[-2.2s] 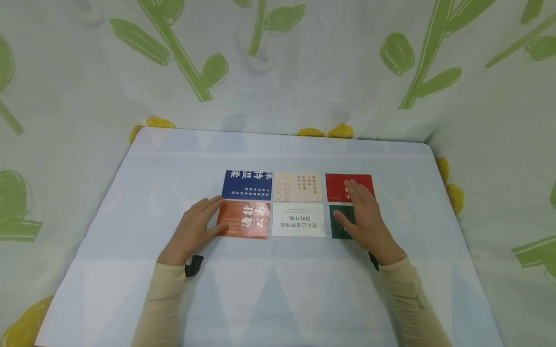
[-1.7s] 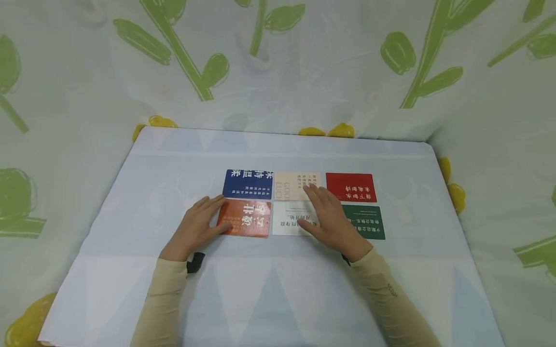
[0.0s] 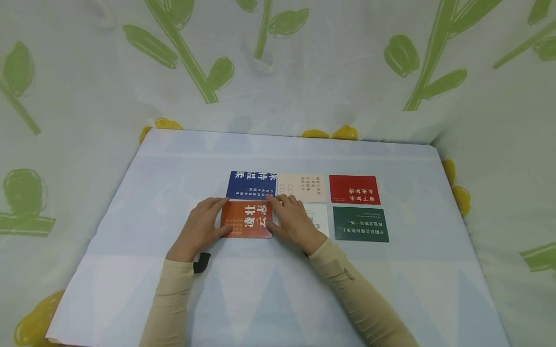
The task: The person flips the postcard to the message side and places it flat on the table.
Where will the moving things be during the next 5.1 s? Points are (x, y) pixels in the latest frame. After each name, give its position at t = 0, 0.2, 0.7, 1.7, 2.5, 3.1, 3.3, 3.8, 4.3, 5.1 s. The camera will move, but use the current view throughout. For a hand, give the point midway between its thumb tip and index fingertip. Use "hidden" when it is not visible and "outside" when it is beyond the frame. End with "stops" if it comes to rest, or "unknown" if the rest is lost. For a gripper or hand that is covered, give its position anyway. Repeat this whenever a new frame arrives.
left hand: (227, 213) (226, 212) (225, 213) (217, 216) (217, 221) (218, 216) (215, 216) (212, 215) (222, 217) (220, 218)
right hand: (264, 211) (264, 209) (267, 213) (267, 221) (267, 225) (269, 222) (273, 219) (267, 219) (268, 215) (267, 214)

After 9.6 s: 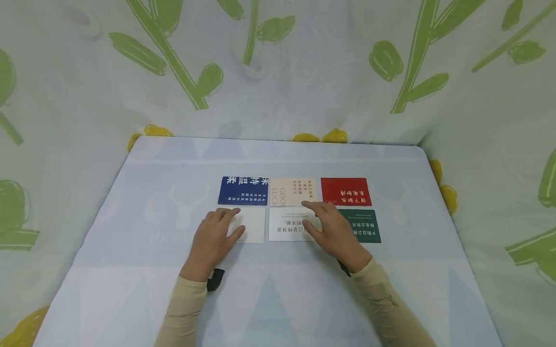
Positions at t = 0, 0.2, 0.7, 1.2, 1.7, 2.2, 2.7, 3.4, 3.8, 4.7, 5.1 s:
left hand: (238, 220) (249, 219) (264, 221) (272, 223) (273, 223) (274, 223) (274, 221) (273, 217) (271, 217) (270, 217) (266, 220)
right hand: (301, 215) (308, 215) (314, 219) (312, 222) (311, 222) (311, 222) (311, 221) (315, 218) (320, 217) (318, 227) (319, 227)

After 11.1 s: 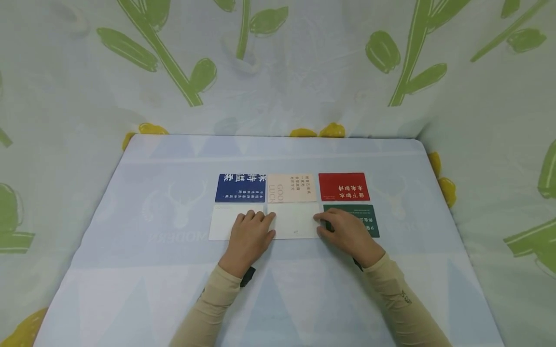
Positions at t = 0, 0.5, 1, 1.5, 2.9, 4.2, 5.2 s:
left hand: (272, 224) (271, 225) (272, 227) (271, 225) (317, 216) (333, 219) (332, 216)
right hand: (315, 227) (316, 227) (315, 227) (318, 224) (371, 213) (372, 219) (371, 219)

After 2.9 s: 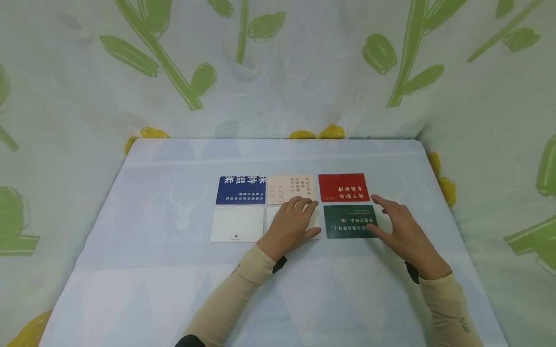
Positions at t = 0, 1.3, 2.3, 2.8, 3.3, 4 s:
left hand: (317, 217) (332, 220) (332, 217) (329, 213) stops

